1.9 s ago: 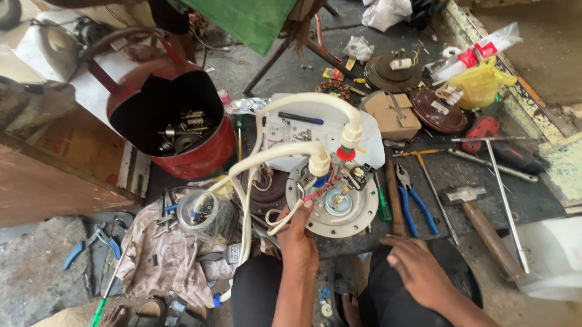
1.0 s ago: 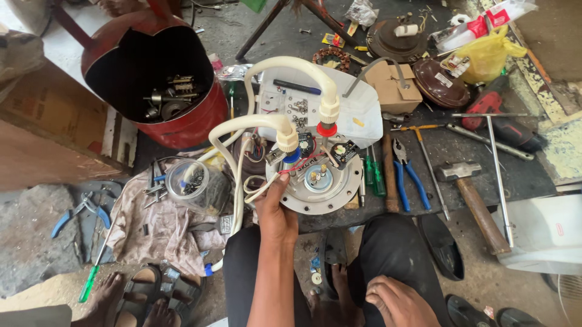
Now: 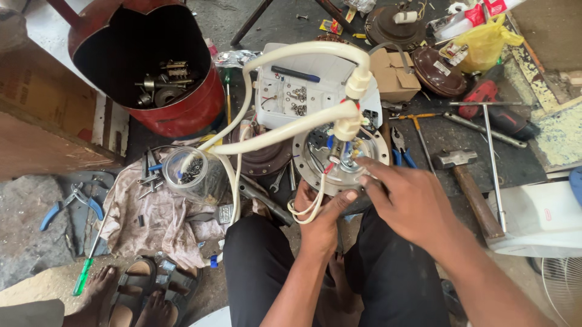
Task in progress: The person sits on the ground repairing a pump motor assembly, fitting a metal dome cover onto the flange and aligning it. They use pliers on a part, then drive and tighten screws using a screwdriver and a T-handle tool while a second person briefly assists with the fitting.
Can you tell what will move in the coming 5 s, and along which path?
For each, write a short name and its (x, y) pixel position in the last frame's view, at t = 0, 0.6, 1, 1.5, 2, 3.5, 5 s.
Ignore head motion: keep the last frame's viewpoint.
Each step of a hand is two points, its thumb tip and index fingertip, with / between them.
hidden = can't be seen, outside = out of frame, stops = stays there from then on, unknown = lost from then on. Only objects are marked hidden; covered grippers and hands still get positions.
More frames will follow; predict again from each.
round metal flange assembly with white hoses: (340, 151) (346, 148) (340, 152) (317, 147) (327, 140) stops
left hand: (356, 194)/(333, 166) (361, 189)/(339, 166) (347, 188)/(329, 168) (297, 173)/(293, 162) (321, 170)/(314, 153) stops
right hand: (367, 182)/(360, 159) (356, 171)/(354, 156) (355, 173)/(351, 153) (345, 165)/(326, 137) (354, 162)/(333, 134) (355, 167)/(338, 135) (374, 165)/(379, 166)

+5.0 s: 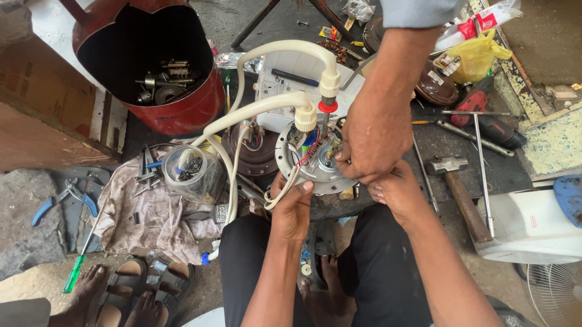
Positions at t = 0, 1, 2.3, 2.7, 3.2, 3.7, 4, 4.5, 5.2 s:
round metal flange assembly with white hoses: (319, 151) (313, 147) (306, 150) (313, 149) (318, 152) (305, 154) (306, 155) (307, 155) (315, 152)
left hand: (311, 184)/(302, 161) (304, 180)/(298, 159) (295, 183)/(289, 162) (305, 186)/(298, 162) (305, 189)/(298, 165) (294, 192)/(283, 164) (294, 191)/(284, 164) (293, 190)/(285, 165) (310, 192)/(302, 164)
right hand: (365, 177)/(370, 177) (405, 153)/(397, 138) (366, 237)/(351, 216) (366, 236)/(351, 215) (365, 235)/(350, 216) (364, 235)/(350, 215) (361, 223)/(356, 210) (370, 204)/(372, 211) (318, 171)/(339, 164)

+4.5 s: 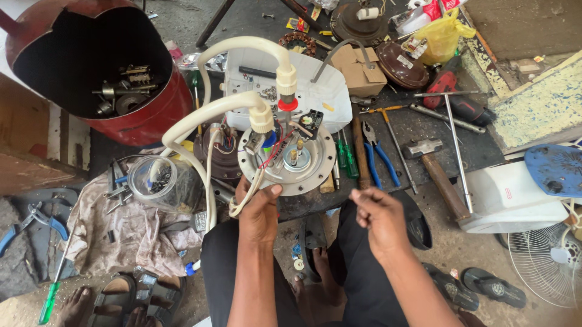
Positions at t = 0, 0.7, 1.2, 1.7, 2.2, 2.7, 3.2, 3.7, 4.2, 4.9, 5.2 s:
round metal flange assembly with white hoses: (286, 151) (295, 147) (296, 148) (296, 147) (297, 145) (297, 147) (296, 147) (292, 148) stops
left hand: (277, 188)/(266, 163) (293, 188)/(282, 160) (296, 187)/(286, 162) (296, 186)/(286, 161) (291, 182)/(284, 163) (289, 183)/(283, 165) (288, 182)/(281, 165) (283, 184)/(277, 164) stops
right hand: (354, 192)/(357, 199) (299, 166)/(320, 157) (303, 166)/(315, 149) (310, 169)/(314, 153) (347, 168)/(349, 158) (304, 195)/(305, 190) (302, 191)/(306, 189) (367, 194)/(361, 187) (365, 193)/(364, 189) (373, 194)/(373, 179) (371, 192)/(370, 183)

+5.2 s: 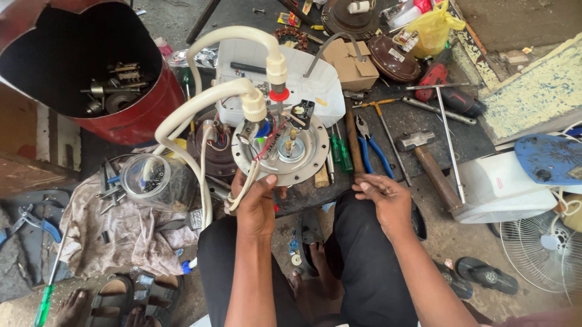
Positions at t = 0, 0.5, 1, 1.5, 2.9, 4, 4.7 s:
right hand: (364, 184)/(363, 175) (361, 185)/(359, 181) (360, 181)/(358, 177) (357, 182)/(356, 177) (366, 179)/(358, 175) (363, 182)/(356, 176) (292, 154)/(291, 141)

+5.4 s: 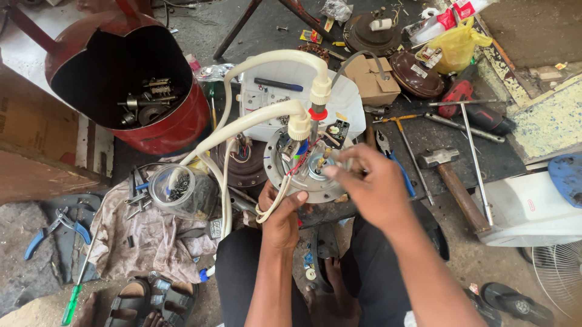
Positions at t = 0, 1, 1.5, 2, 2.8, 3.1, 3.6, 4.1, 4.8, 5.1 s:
right hand: (329, 173)/(336, 165) (319, 179)/(337, 158) (356, 184)/(357, 175) (343, 161)/(336, 151) (338, 158)/(323, 148) (337, 157)/(322, 150) (345, 155)/(316, 152) (341, 156)/(314, 158) (337, 161)/(312, 161) (338, 162)/(312, 161)

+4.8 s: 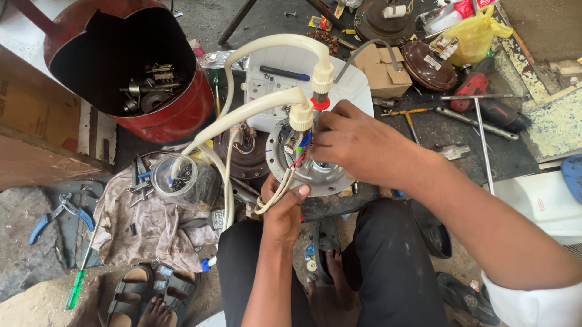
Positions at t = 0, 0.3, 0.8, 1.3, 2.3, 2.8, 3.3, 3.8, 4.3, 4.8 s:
T-handle socket wrench with yellow grip: (416, 136) (416, 136) (416, 136) (416, 136) (409, 144) hidden (482, 34) (436, 15) (448, 6) (431, 14)
left hand: (306, 191)/(299, 163) (306, 190)/(300, 163) (305, 191)/(299, 163) (306, 191)/(299, 163) (298, 194)/(295, 165) (299, 188)/(295, 161) (299, 185)/(296, 159) (298, 187)/(296, 160) (293, 187)/(291, 164) (292, 187)/(289, 164)
right hand: (338, 156)/(313, 155) (339, 156)/(313, 155) (341, 154)/(310, 153) (432, 114)/(437, 101) (403, 148)/(414, 144) (518, 98)/(486, 111) (491, 38)/(408, 74) (452, 33)/(372, 73) (444, 43)/(369, 75) (431, 46)/(360, 77)

